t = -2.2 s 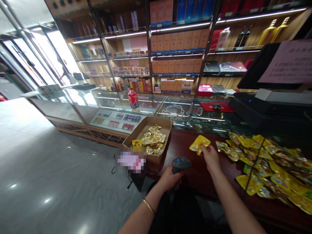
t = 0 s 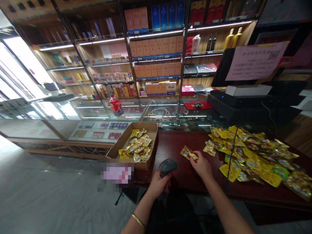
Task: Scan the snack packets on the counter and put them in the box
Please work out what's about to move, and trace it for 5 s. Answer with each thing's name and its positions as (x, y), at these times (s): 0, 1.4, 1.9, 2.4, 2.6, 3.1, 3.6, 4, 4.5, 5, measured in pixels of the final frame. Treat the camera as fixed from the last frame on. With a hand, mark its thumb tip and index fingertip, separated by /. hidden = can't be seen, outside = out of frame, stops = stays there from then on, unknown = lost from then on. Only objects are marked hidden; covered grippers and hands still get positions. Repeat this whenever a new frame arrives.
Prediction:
gold foil snack packet: (210, 148) (189, 154) (187, 152) (186, 152) (185, 152) (185, 153) (184, 153) (153, 138) hidden hidden
gold foil snack packet: hidden (212, 145) (212, 145) (212, 145) (212, 145) (212, 145) (212, 145) (212, 145) (212, 145) (191, 152)
right hand: (192, 156)/(193, 154) (190, 155)/(192, 146) (188, 155)/(192, 144) (188, 156)/(191, 145) (188, 156)/(190, 145) (187, 157)/(189, 146) (186, 157)/(189, 147) (155, 137)/(158, 127) (196, 147)/(204, 144) (191, 151)/(196, 146)

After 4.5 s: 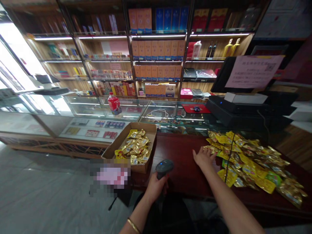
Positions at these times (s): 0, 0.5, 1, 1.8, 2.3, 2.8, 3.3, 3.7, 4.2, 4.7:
gold foil snack packet: (211, 150) (189, 155) (188, 155) (168, 143) hidden hidden hidden hidden hidden hidden
green snack packet: hidden (217, 151) (217, 151) (217, 151) (207, 154) (196, 156) (189, 155) (189, 155) (189, 155) (158, 141)
left hand: (170, 173)/(167, 178) (171, 174)/(167, 180) (172, 178)/(168, 185) (172, 176)/(168, 181) (172, 176)/(168, 182) (172, 175)/(168, 182) (172, 176)/(168, 182) (172, 177)/(168, 183) (172, 177)/(167, 185) (172, 174)/(167, 179)
right hand: (194, 151)/(201, 148) (189, 154)/(195, 150) (192, 154)/(193, 149) (170, 140)/(170, 137) (196, 149)/(204, 144) (189, 160)/(188, 156) (189, 153)/(190, 151) (189, 155)/(191, 154) (189, 155)/(189, 154) (160, 140)/(160, 139)

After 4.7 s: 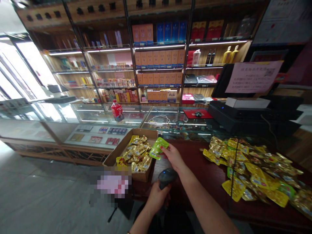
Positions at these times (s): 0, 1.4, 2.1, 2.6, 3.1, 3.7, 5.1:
dark handheld barcode scanner: (167, 177) (168, 178) (168, 179) (167, 177) (167, 176) (168, 178) (173, 183)
green snack packet: (158, 148) (139, 155) stops
yellow snack packet: (210, 156) (206, 161) (190, 162) (166, 146) (149, 149) stops
gold foil snack packet: hidden (195, 155) (195, 155) (195, 155) (194, 155) (200, 172) (192, 171)
left hand: (174, 183)/(169, 189) (174, 184)/(170, 191) (174, 186)/(170, 194) (173, 184)/(170, 189) (173, 183)/(170, 190) (174, 184)/(170, 194) (179, 192)/(172, 201)
right hand: (161, 147)/(161, 146) (205, 158)/(207, 157) (192, 160)/(194, 159) (169, 143)/(169, 142) (193, 156)/(191, 153) (195, 167)/(198, 166) (195, 167)/(192, 169)

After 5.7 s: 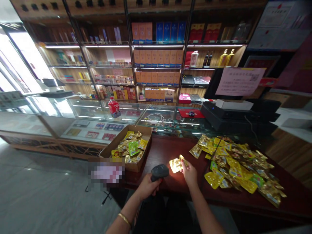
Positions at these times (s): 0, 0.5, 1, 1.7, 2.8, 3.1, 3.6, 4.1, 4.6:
dark handheld barcode scanner: (159, 172) (160, 173) (161, 178) (165, 184) (167, 190) (168, 189) (156, 166) stops
gold foil snack packet: (177, 164) (178, 166) (179, 165) (176, 169) (177, 168) (178, 166) (160, 148) hidden hidden
gold foil snack packet: (196, 151) (196, 151) (196, 151) (196, 151) (196, 151) (196, 151) (196, 151) (190, 155) (183, 159)
left hand: (165, 179)/(159, 188) (165, 180)/(158, 189) (162, 188)/(160, 191) (160, 195)/(163, 196) (165, 204)/(167, 199) (164, 203)/(166, 199) (160, 171)/(158, 177) (160, 172)/(156, 178) (162, 175)/(157, 181)
right hand: (182, 161)/(180, 162) (183, 161)/(180, 163) (184, 160)/(182, 161) (181, 162)/(178, 162) (180, 163)/(182, 157) (176, 167)/(183, 157) (162, 148)/(165, 143) (186, 148)/(191, 145) (184, 158)/(184, 152)

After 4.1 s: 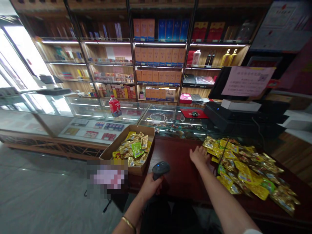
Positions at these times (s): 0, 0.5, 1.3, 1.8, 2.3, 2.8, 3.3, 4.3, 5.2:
gold foil snack packet: (195, 157) (188, 161) (180, 161) (179, 158) hidden hidden hidden hidden hidden
yellow snack packet: (225, 183) (225, 183) (225, 183) (225, 183) (225, 183) (219, 182) (198, 162) (174, 151) (125, 162)
gold foil snack packet: (210, 143) (210, 143) (210, 143) (210, 143) (210, 143) (210, 143) (210, 143) (210, 143) (201, 148)
left hand: (166, 176)/(161, 182) (168, 179)/(162, 186) (169, 180)/(162, 190) (167, 177)/(162, 184) (167, 177)/(161, 185) (166, 177)/(161, 185) (166, 178)/(162, 183) stops
right hand: (191, 149)/(195, 146) (188, 160)/(188, 153) (188, 162)/(182, 158) (186, 155)/(185, 152) (179, 150)/(175, 147) (217, 179)/(228, 178) (198, 164)/(206, 157) (172, 153)/(174, 148) (189, 152)/(194, 152)

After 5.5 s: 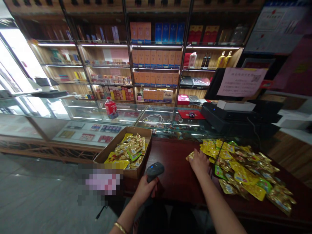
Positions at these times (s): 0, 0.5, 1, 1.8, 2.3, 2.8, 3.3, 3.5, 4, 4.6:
gold foil snack packet: (192, 156) (183, 160) (180, 160) (177, 162) (176, 163) (176, 163) (175, 163) (174, 164) (174, 163) (181, 159)
right hand: (190, 158)/(194, 152) (185, 159)/(187, 154) (183, 160)/(185, 153) (181, 161)/(182, 154) (180, 161)/(181, 154) (180, 161)/(182, 154) (179, 162)/(180, 155) (179, 162)/(179, 156) (179, 162)/(180, 156) (181, 161)/(185, 158)

